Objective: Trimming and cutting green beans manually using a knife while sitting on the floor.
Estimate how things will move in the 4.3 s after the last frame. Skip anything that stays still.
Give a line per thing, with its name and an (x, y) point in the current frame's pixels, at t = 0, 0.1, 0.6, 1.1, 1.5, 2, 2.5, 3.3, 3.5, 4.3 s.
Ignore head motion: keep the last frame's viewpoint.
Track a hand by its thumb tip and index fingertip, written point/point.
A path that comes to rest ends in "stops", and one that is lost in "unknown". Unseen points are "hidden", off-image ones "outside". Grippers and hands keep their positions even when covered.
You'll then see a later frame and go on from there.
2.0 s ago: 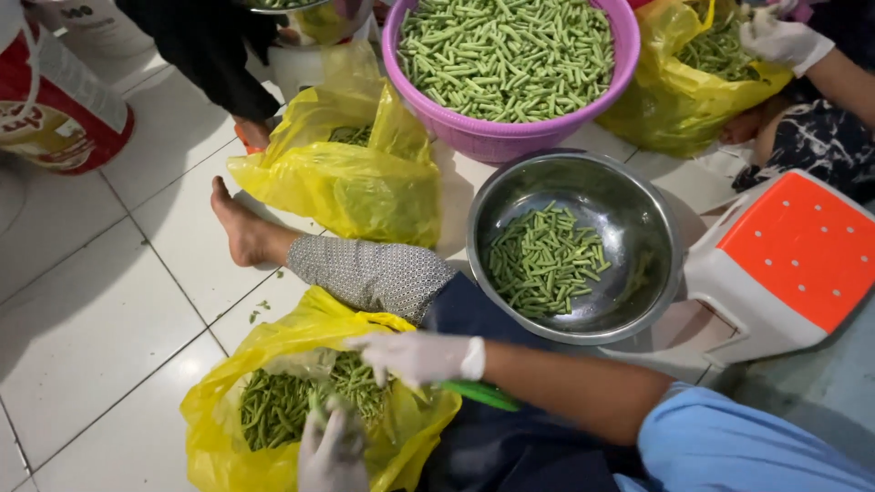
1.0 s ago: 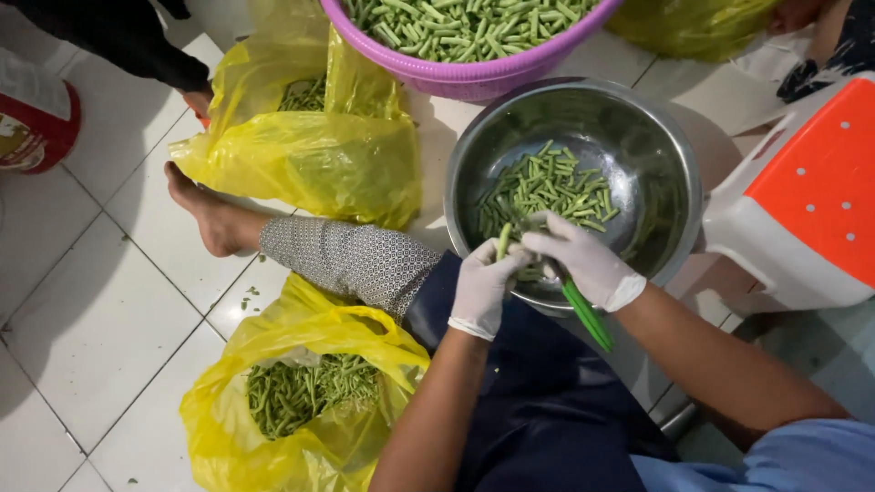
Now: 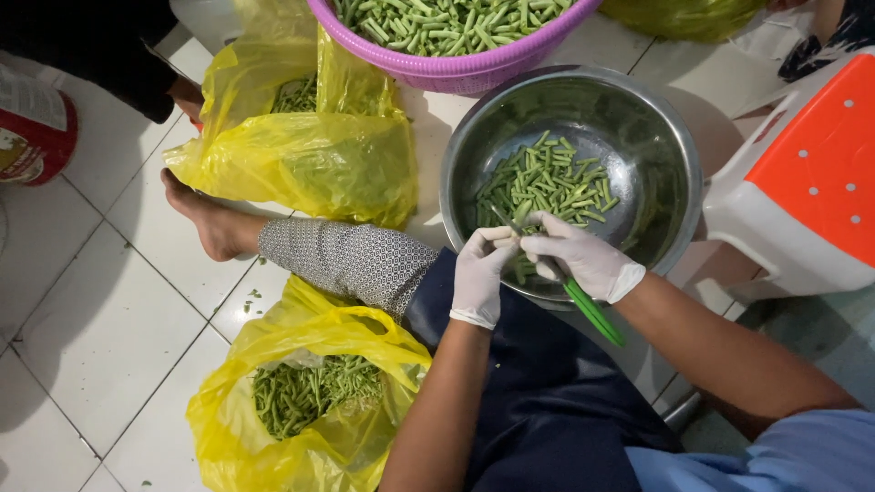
green-handled knife: (563, 279) (565, 277) (577, 269) (568, 280) (581, 265) (524, 295) (384, 441) outside (384, 491) (308, 486)
left hand: (523, 238)/(511, 230) (524, 242)/(515, 232) (527, 259)/(522, 251) (526, 257)/(521, 250) (517, 252)/(506, 232) (338, 438)/(341, 402) unknown
right hand: (521, 247)/(515, 223) (524, 240)/(520, 218) (542, 211)/(539, 206) (527, 254)/(522, 235) (557, 199)/(536, 217) (488, 240)/(455, 250) (330, 428)/(332, 443) outside outside/(341, 491) outside/(271, 487)

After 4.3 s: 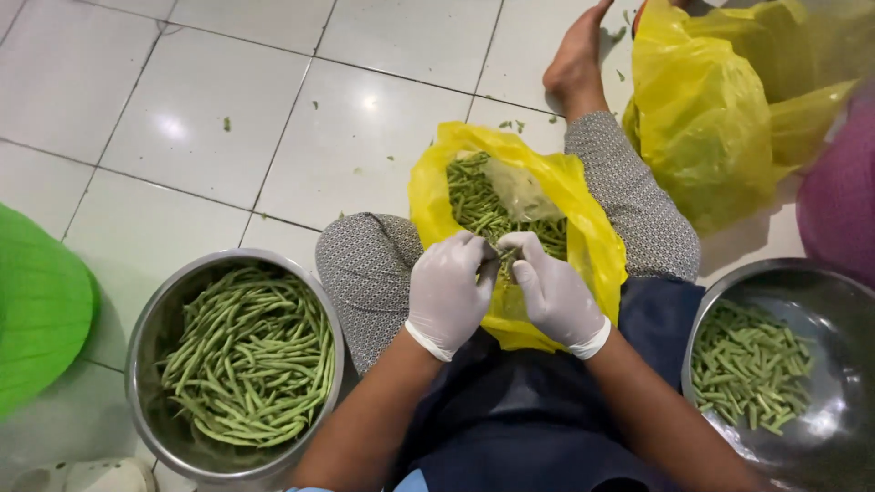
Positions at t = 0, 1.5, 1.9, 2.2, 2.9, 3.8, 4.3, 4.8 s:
green-handled knife: (526, 276) (543, 279) (513, 286) (513, 255) (528, 272) (511, 269) (541, 279) (565, 269)
small bunch of whole green beans: (495, 257) (491, 246) (476, 299) (418, 338) (272, 342) (472, 255) (504, 266) (443, 220)
left hand: (494, 260)/(484, 265) (474, 241)/(475, 231) (478, 278)/(484, 279) (415, 330)/(428, 333) (273, 360)/(285, 349) (472, 266)/(463, 264) (500, 269)/(499, 264) (422, 209)/(428, 206)
right hand: (516, 261)/(499, 241) (543, 240)/(513, 253) (511, 279)/(504, 286) (515, 256)/(507, 263) (524, 270)/(518, 260) (494, 259)/(472, 231) (542, 245)/(514, 240) (558, 231)/(539, 231)

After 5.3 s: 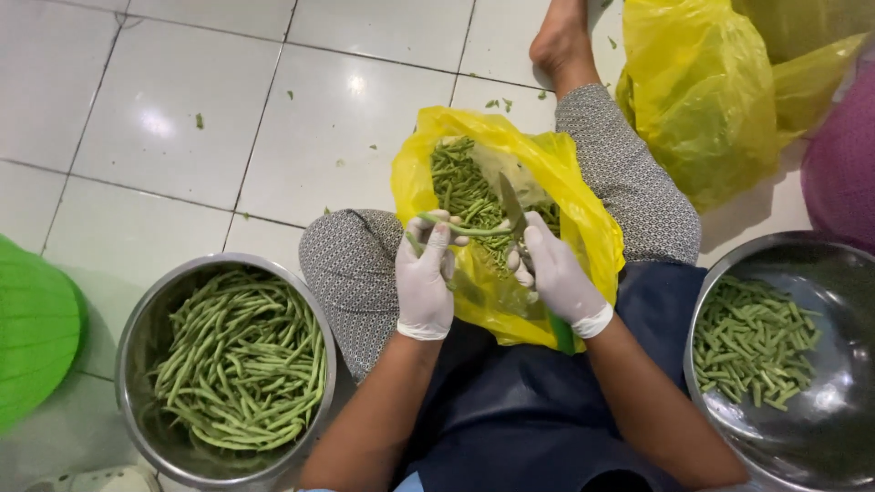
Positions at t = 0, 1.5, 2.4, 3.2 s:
green-handled knife: (535, 267) (516, 243) (550, 275) (483, 261)
small bunch of whole green beans: (459, 230) (377, 330) (267, 356) (426, 255)
left hand: (442, 220)/(444, 215) (379, 332)/(397, 327) (269, 365)/(281, 360) (463, 258)/(453, 254)
right hand: (531, 230)/(511, 216) (513, 235)/(501, 241) (532, 249)/(521, 241) (469, 268)/(448, 223)

